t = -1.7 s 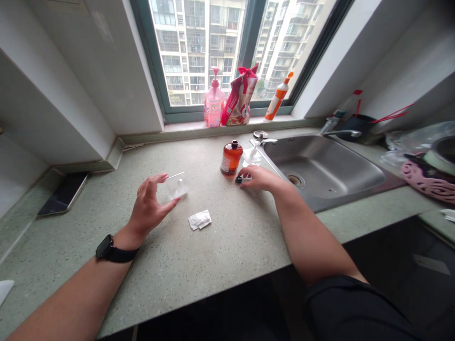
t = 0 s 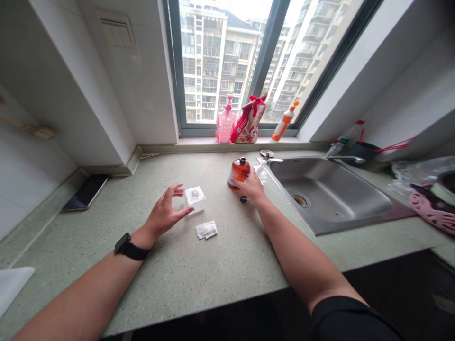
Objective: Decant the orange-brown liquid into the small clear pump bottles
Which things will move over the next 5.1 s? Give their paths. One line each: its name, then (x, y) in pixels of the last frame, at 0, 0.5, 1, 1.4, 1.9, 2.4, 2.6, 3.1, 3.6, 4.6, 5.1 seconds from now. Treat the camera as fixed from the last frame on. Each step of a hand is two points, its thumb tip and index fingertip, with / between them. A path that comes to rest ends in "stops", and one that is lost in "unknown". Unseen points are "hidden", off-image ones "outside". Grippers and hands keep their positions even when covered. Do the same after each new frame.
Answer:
orange-brown liquid bottle: (239, 173) (226, 177) (216, 182) stops
left hand: (192, 208)/(183, 186) (194, 212)/(187, 192) (196, 211)/(188, 197) (198, 215)/(189, 197) stops
right hand: (231, 180)/(242, 167) (221, 185)/(230, 170) (219, 190)/(220, 173) (222, 190)/(217, 174) (224, 190)/(215, 175) stops

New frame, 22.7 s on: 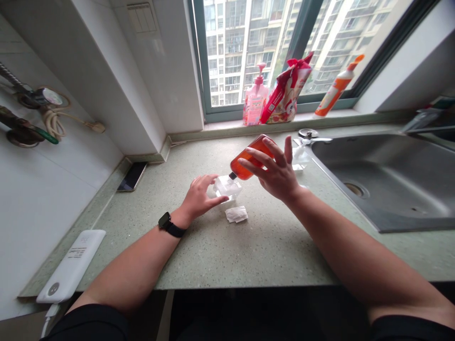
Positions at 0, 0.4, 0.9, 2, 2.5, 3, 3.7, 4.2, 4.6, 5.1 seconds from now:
orange-brown liquid bottle: (251, 157) (251, 158) (250, 163) (286, 147) (273, 159) stops
folded white tissue: (236, 214) (236, 214) (236, 214) (236, 214) (236, 214) (236, 214) (235, 218) (241, 212) (250, 177) (236, 183)
right hand: (256, 166)/(236, 163) (257, 166)/(238, 161) (259, 170)/(243, 160) (275, 157)/(290, 142) (266, 168)/(276, 155) (277, 158)/(283, 148) (242, 218)/(239, 213) (243, 214)/(239, 208) (248, 177)/(243, 175) (239, 190)/(227, 188)

